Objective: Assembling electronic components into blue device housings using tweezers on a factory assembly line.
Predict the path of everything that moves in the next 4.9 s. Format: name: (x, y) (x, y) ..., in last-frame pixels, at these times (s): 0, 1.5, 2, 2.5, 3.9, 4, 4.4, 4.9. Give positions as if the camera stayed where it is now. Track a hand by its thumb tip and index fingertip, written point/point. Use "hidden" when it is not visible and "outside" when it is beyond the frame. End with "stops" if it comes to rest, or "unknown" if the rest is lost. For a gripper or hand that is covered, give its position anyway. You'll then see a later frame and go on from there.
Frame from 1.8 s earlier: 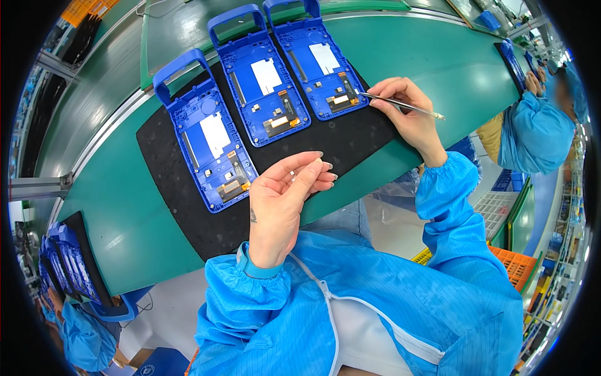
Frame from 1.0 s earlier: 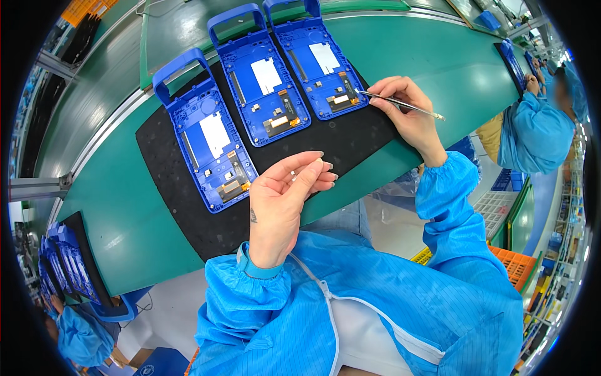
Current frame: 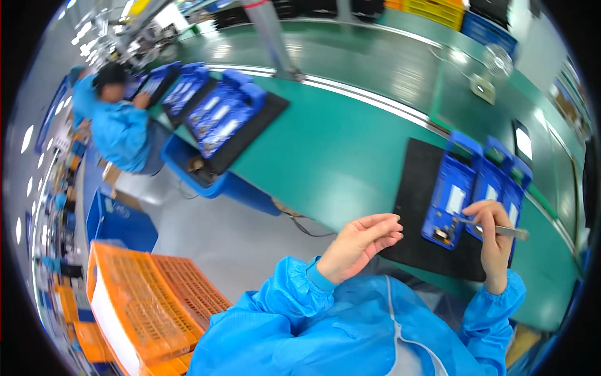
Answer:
metal tweezers: (490, 227) hidden (472, 225) (479, 211) (418, 230) stops
black mat with three blue housings: (233, 119) (227, 117) (267, 148) (396, 195) (431, 202) stops
left hand: (389, 222)/(397, 218) (215, 159)/(215, 167) (294, 191)/(283, 212) (429, 282)/(425, 298) (389, 243)/(401, 248) stops

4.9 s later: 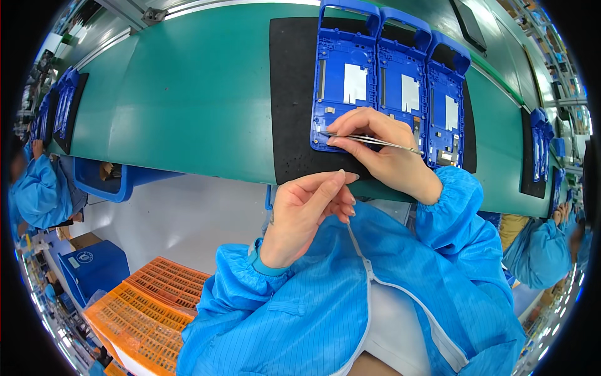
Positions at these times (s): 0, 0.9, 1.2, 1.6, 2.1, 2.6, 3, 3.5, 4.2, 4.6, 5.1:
metal tweezers: (371, 140) (371, 140) (370, 140) (373, 141) (391, 146) (419, 151) (415, 152) (413, 155) (411, 161) (412, 171) (326, 180)
left hand: (335, 177)/(355, 177) (335, 176)/(354, 178) (335, 177)/(354, 180) (335, 179)/(354, 178) (323, 170)/(344, 162) (354, 181)/(364, 169) (349, 175)/(366, 175) (349, 174)/(366, 174) (350, 177)/(366, 175) (346, 167)/(359, 157) (273, 207)/(283, 192)
right hand: (341, 145)/(343, 135) (341, 144)/(344, 134) (340, 146)/(345, 137) (340, 145)/(345, 136) (355, 150)/(360, 142) (392, 146)/(395, 141) (387, 153)/(393, 146) (385, 154)/(392, 147) (385, 156)/(392, 149) (392, 175)/(399, 169) (300, 189)/(301, 181)

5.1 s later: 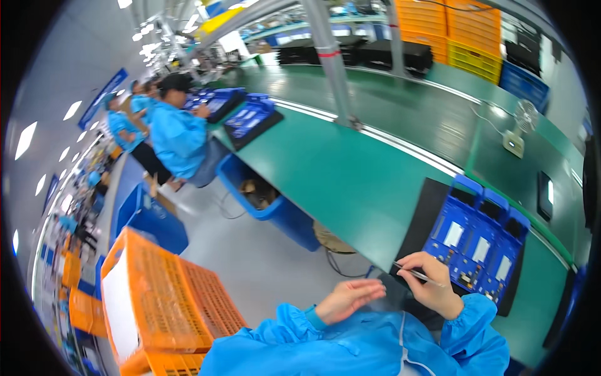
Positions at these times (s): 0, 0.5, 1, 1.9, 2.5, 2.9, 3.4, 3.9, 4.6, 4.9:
metal tweezers: (418, 274) (396, 282) (400, 284) (402, 290) (403, 287) stops
left hand: (372, 286)/(380, 283) (379, 307)/(381, 310) (308, 247)/(317, 246) (455, 157)/(447, 141) (268, 235)/(252, 227) (111, 155)/(101, 154) (135, 141)/(143, 156) (125, 145)/(112, 148) (187, 205)/(178, 195) (225, 247)/(217, 234)
right hand: (402, 275)/(406, 269) (381, 283)/(383, 279) (387, 287)/(390, 282) (382, 290)/(382, 283) (386, 289)/(389, 283) stops

